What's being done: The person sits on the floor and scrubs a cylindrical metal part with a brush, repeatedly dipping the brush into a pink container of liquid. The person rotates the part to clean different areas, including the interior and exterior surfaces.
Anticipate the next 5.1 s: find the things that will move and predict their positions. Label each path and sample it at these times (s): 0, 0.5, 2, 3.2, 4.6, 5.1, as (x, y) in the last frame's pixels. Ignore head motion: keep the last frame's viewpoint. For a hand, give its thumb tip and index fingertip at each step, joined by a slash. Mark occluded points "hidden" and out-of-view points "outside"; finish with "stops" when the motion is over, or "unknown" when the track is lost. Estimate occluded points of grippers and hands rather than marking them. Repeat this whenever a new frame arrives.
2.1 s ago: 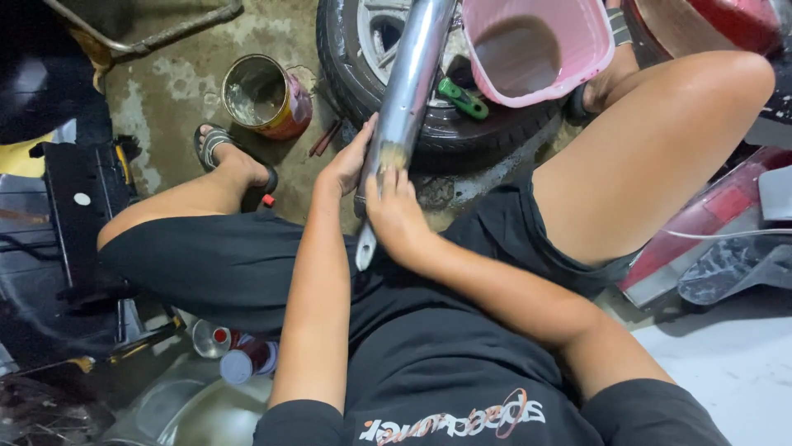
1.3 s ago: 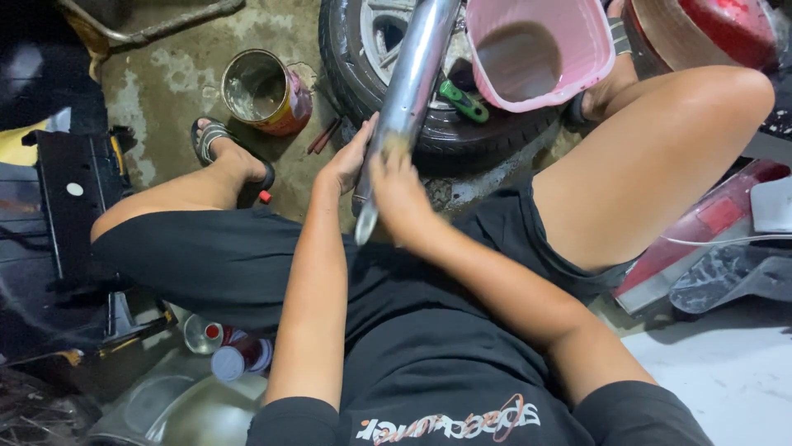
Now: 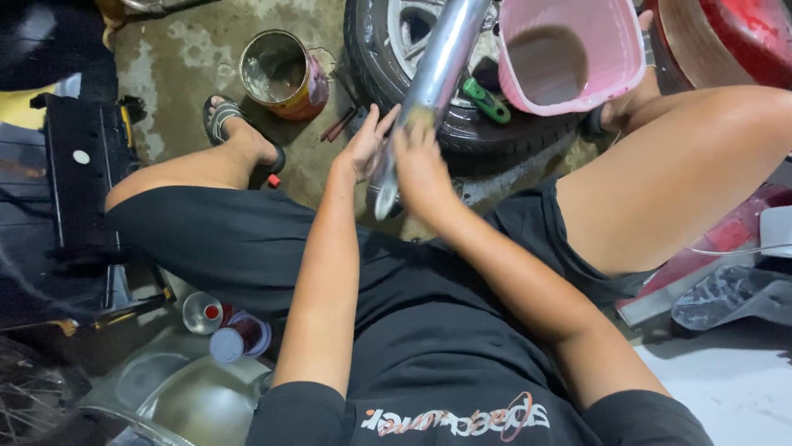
cylindrical metal exhaust muffler: (442, 59) (431, 81) outside (429, 36) outside outside
paintbrush with gray handle: (398, 165) (381, 232) outside (475, 62) (474, 23) (473, 21)
left hand: (375, 95)/(405, 102) (361, 98)/(398, 107) (380, 14)/(437, 63) (429, 102)/(423, 123) (453, 134)/outside (439, 114)/(426, 19)
right hand: (406, 148)/(399, 132) (383, 218)/(365, 202) outside (449, 43)/(440, 47) (408, 1)/(408, 1) (405, 8)/(408, 19)

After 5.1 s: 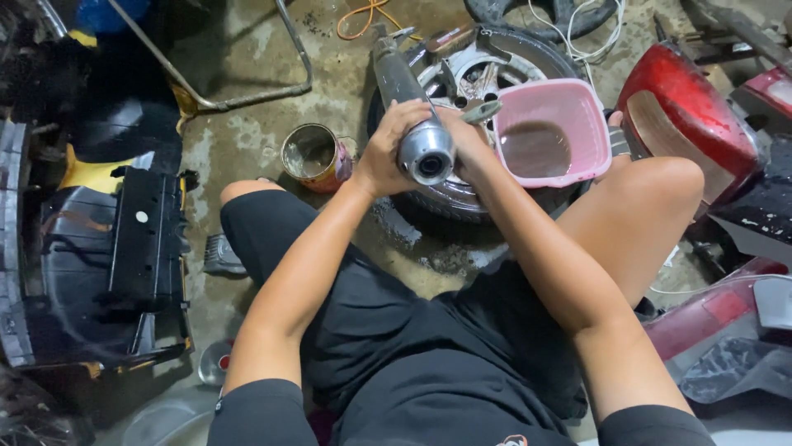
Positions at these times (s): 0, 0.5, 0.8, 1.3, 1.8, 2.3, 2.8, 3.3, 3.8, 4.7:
cylindrical metal exhaust muffler: (405, 97) (382, 124) (388, 120) (351, 84) (381, 84) (387, 103) (368, 104) (377, 99) (392, 110) (384, 117)
paintbrush with gray handle: (470, 116) (464, 130) (476, 105) (537, 125) (584, 60) (525, 169) (518, 153) (506, 162) (519, 180) (498, 201)
left hand: (443, 184)/(431, 116) (441, 203)/(429, 139) (449, 193)/(433, 126) (400, 102)/(337, 52) (443, 124)/(425, 53) (448, 169)/(443, 106) (438, 158)/(415, 108) (448, 151)/(429, 100) (440, 173)/(446, 127) (429, 182)/(438, 136)
right hand: (417, 108)/(421, 115) (411, 131)/(424, 141) (444, 118)/(448, 121) (537, 145)/(540, 142) (522, 42)/(519, 6) (469, 160)/(462, 146) (446, 147)/(438, 137) (438, 156)/(437, 144) (471, 161)/(473, 158) (473, 168)/(473, 166)

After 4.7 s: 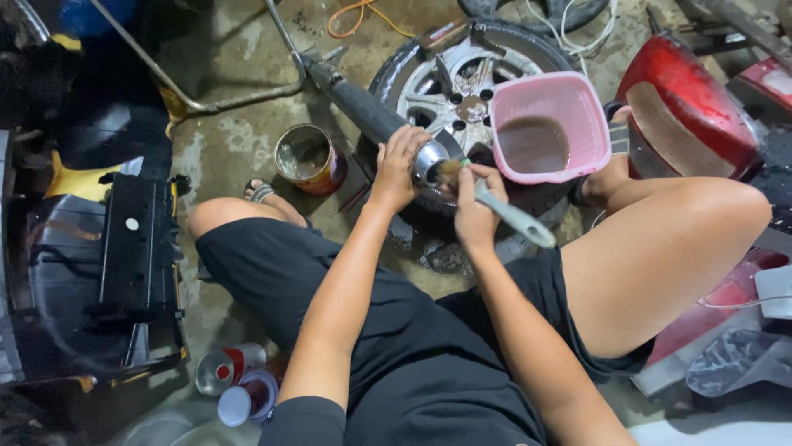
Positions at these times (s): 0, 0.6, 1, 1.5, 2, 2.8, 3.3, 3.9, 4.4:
paintbrush with gray handle: (493, 202) (485, 205) (491, 201) (488, 208) (490, 199) (485, 201) (553, 164) (553, 147) (495, 204)
right hand: (467, 169)/(466, 167) (458, 174)/(459, 170) (448, 177)/(449, 173) (462, 177)/(465, 171) (462, 177)/(465, 173) (445, 186)/(446, 180) (515, 134)/(523, 136) (545, 133)/(538, 141) (469, 185)/(473, 171)

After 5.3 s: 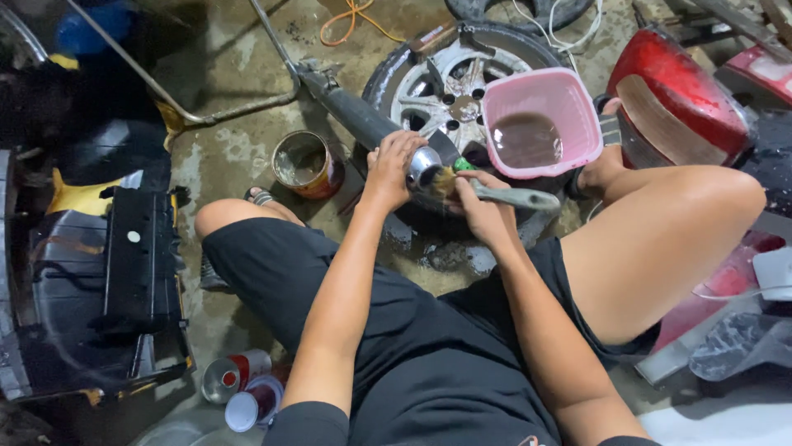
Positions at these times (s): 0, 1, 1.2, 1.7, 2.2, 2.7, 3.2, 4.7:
paintbrush with gray handle: (491, 193) (499, 198) (489, 202) (479, 201) (477, 201) (481, 200) (473, 202) (535, 134)
right hand: (453, 180)/(451, 174) (464, 177)/(460, 171) (454, 181)/(448, 176) (446, 184)/(441, 176) (444, 180)/(440, 168) (458, 177)/(456, 165) (445, 188)/(439, 178) (526, 125)/(528, 128)

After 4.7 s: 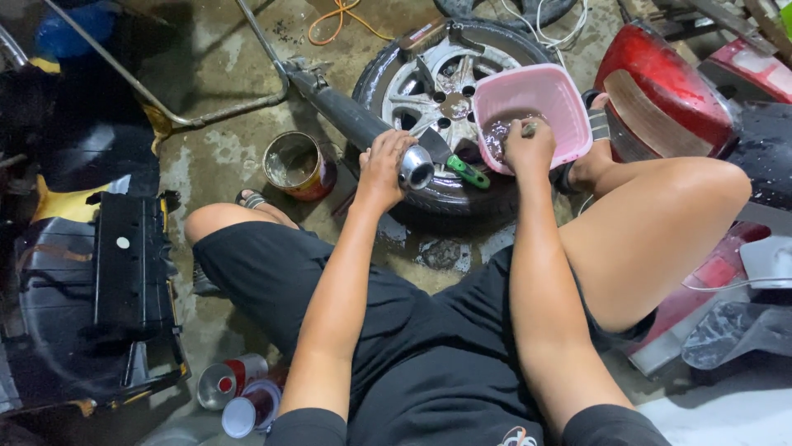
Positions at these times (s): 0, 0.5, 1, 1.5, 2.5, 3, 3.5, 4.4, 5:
paintbrush with gray handle: (526, 130) (478, 189) (471, 197) (466, 200) (475, 193) (472, 193) (475, 189) (473, 190) (534, 114)
right hand: (517, 121)/(519, 124) (449, 175)/(451, 172) (442, 177)/(441, 166) (440, 188)/(440, 174) (449, 180)/(449, 168) (438, 179)/(435, 168) (451, 174)/(450, 162) (450, 176)/(450, 163) (524, 96)/(528, 107)

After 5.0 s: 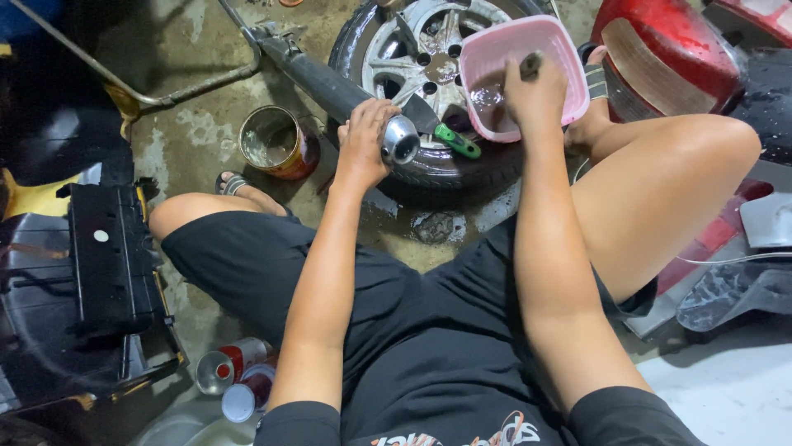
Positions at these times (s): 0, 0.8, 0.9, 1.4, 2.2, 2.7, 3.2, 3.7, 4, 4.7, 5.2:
cylindrical metal exhaust muffler: (334, 93) (334, 79) (339, 72) (348, 70) (347, 70) (344, 70) stops
paintbrush with gray handle: (525, 77) (518, 113) (522, 127) (501, 140) (477, 141) (480, 140) (480, 139) (479, 137) (478, 138) (463, 147) (475, 133)
left hand: (387, 162)/(398, 111) (395, 142)/(396, 72) (391, 136)/(403, 69) (417, 139)/(390, 51) (420, 131)/(389, 66) (420, 134)/(398, 65) (419, 135)/(389, 66) (417, 135)/(401, 75) stops
right hand: (513, 56)/(518, 69) (525, 102)/(526, 108) (520, 108)/(522, 122) (490, 132)/(486, 117) (467, 140)/(465, 129) (461, 124)/(463, 104) (462, 121)/(463, 104) (462, 121)/(461, 110) (459, 117)/(460, 110) (442, 133)/(437, 122) (454, 112)/(452, 101)

